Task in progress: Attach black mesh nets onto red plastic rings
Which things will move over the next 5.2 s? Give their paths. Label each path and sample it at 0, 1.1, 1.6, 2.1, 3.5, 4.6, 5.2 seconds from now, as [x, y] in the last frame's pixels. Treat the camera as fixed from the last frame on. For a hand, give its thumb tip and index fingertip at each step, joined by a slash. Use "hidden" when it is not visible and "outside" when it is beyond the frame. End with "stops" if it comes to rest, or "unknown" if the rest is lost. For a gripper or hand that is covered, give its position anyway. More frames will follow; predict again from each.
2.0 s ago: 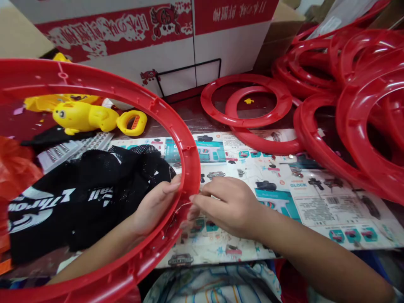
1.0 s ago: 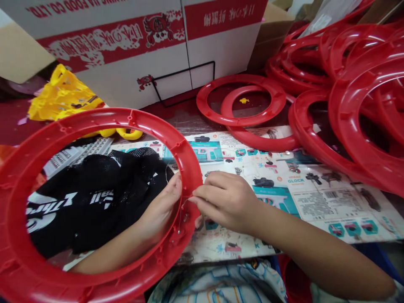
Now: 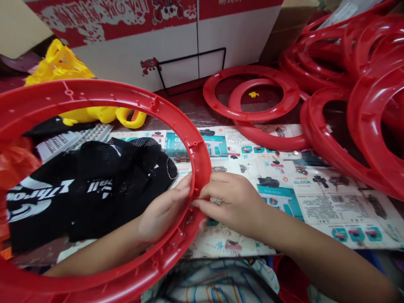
red plastic ring: [88, 192] [67, 189] [91, 193] [110, 197] [71, 202] [82, 203] [92, 203]
left hand: [196, 186]/[211, 175] [205, 203]/[211, 190] unknown
right hand: [195, 197]/[200, 203] [205, 186]/[208, 192] unknown

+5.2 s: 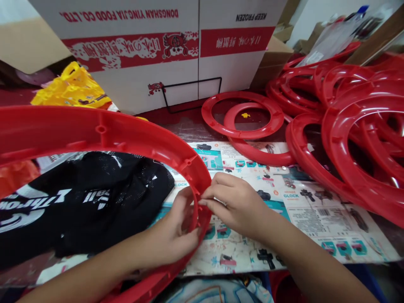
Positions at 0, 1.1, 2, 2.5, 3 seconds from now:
red plastic ring: [92, 210] [91, 231] [101, 231] stops
left hand: [202, 227]/[201, 188] [202, 237]/[209, 207] [203, 246]/[210, 206] [200, 244]/[210, 198] [201, 240]/[210, 199]
right hand: [203, 195]/[202, 203] [207, 199]/[206, 205] [203, 203]/[204, 209] [205, 207]/[206, 213] [206, 205]/[212, 216]

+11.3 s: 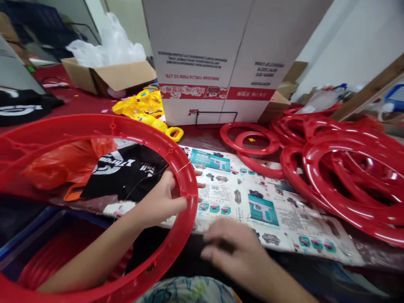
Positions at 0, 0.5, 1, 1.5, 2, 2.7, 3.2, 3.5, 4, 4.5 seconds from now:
red plastic ring: [82, 210] [169, 178] [179, 173] [175, 175] [177, 178] [176, 177] [172, 182] [178, 185] stops
left hand: [199, 197]/[192, 174] [221, 201]/[221, 177] [220, 206]/[222, 184] [217, 209]/[222, 186] [220, 197]/[219, 187] [215, 201]/[219, 189] [216, 210]/[218, 190] unknown
right hand: [197, 246]/[197, 241] [221, 174]/[220, 178] [221, 182]/[222, 186] [219, 186]/[220, 192] [216, 185]/[222, 188] [220, 179]/[218, 185] [220, 181]/[219, 187] [217, 182]/[221, 188] [219, 181]/[217, 187] [219, 181]/[221, 185]

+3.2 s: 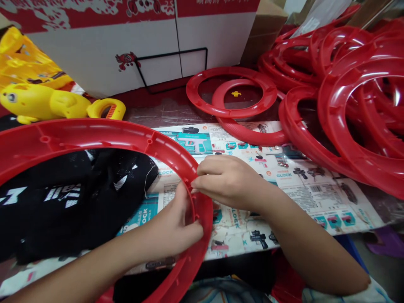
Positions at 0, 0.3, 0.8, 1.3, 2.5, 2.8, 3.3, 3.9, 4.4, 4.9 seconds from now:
red plastic ring: [92, 219] [97, 230] [98, 228] [102, 229] [100, 233] [97, 234] [103, 237] [82, 235] [87, 234] [94, 232]
right hand: [197, 180]/[198, 187] [192, 184]/[202, 188] [195, 181]/[195, 188] [195, 180]/[201, 184] [195, 177]/[205, 182] [197, 177]/[197, 186] [195, 179]/[200, 188] [200, 183]/[198, 192] [202, 184]/[200, 194] [197, 190]/[206, 194]

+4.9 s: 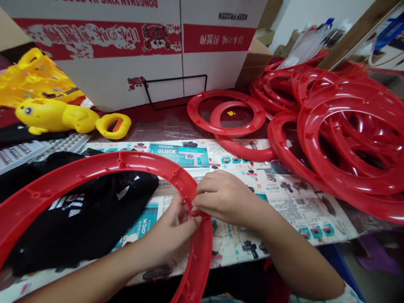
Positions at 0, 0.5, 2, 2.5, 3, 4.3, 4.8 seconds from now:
red plastic ring: [101, 240] [105, 238] [108, 236] [104, 239] [110, 238] [108, 240] [109, 242]
left hand: [206, 213]/[200, 196] [206, 216]/[204, 204] [205, 218]/[203, 208] [202, 230]/[202, 210] [201, 209]/[194, 197] [206, 242]/[210, 215] [213, 244]/[214, 214]
right hand: [193, 201]/[201, 205] [192, 207]/[205, 206] [196, 195]/[198, 204] [197, 192]/[196, 200] [196, 190]/[203, 196] [195, 198]/[200, 205] [197, 200]/[206, 206]

